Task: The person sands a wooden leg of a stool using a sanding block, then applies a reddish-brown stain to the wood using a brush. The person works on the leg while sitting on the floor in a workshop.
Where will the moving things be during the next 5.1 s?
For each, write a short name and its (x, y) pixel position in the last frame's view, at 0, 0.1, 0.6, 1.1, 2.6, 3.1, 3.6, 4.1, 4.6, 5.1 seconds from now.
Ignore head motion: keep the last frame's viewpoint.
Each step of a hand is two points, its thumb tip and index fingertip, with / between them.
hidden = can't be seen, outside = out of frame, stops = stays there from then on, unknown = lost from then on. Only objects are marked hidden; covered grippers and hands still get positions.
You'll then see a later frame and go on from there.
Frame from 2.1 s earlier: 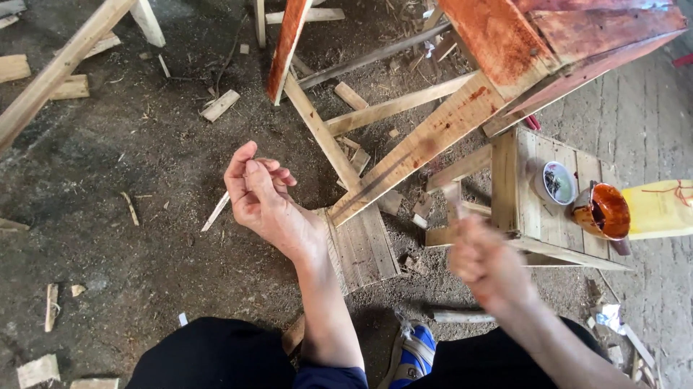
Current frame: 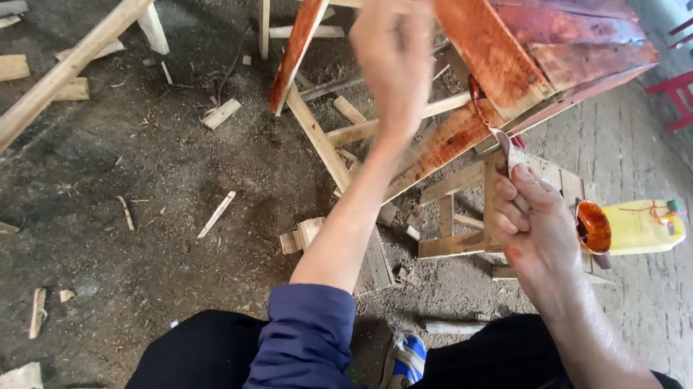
stain brush with bent handle: (506, 144) (505, 141) (507, 149) (529, 180) (541, 181) (537, 142) (528, 145) (527, 138) (493, 136) (452, 161)
left hand: (424, 7)/(434, 20) (412, 15)/(400, 3) (437, 17)/(443, 16) (438, 19)/(441, 17) (435, 11)/(439, 11) (436, 15)/(440, 9) (432, 14)/(437, 10) (433, 14)/(439, 10) (422, 18)/(430, 17) (418, 16)/(428, 19)
right hand: (522, 169)/(522, 175) (523, 166)/(522, 172) (532, 180)/(511, 162) (559, 217)/(546, 213) (564, 215)/(543, 221) (558, 180)/(541, 186) (540, 179)/(525, 161) (510, 174)/(496, 172) (483, 163)/(460, 172) (444, 189)/(421, 199)

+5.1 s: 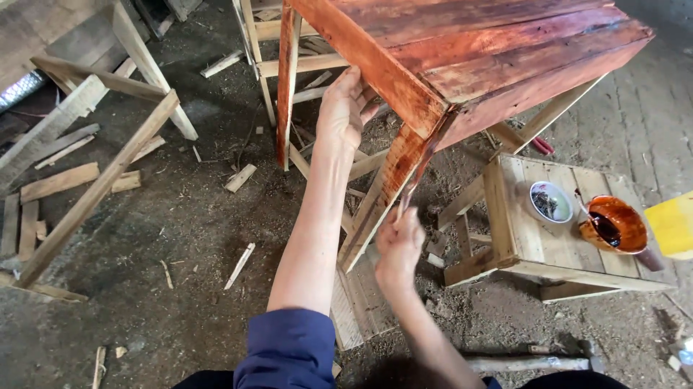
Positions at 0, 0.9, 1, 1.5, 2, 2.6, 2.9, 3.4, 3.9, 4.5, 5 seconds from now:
stain brush with bent handle: (414, 182) (415, 172) (407, 185) (450, 184) (414, 181) (430, 174) (433, 179) (445, 189) (452, 189) (444, 159) (384, 204)
right hand: (413, 209)/(391, 222) (417, 193)/(405, 207) (413, 208)/(400, 222) (444, 219)/(423, 230) (422, 209)/(406, 216) (438, 200)/(421, 205) (443, 203)/(425, 215) (462, 215)/(444, 230) (462, 218)/(444, 233) (440, 185)/(427, 200) (388, 223)/(376, 233)

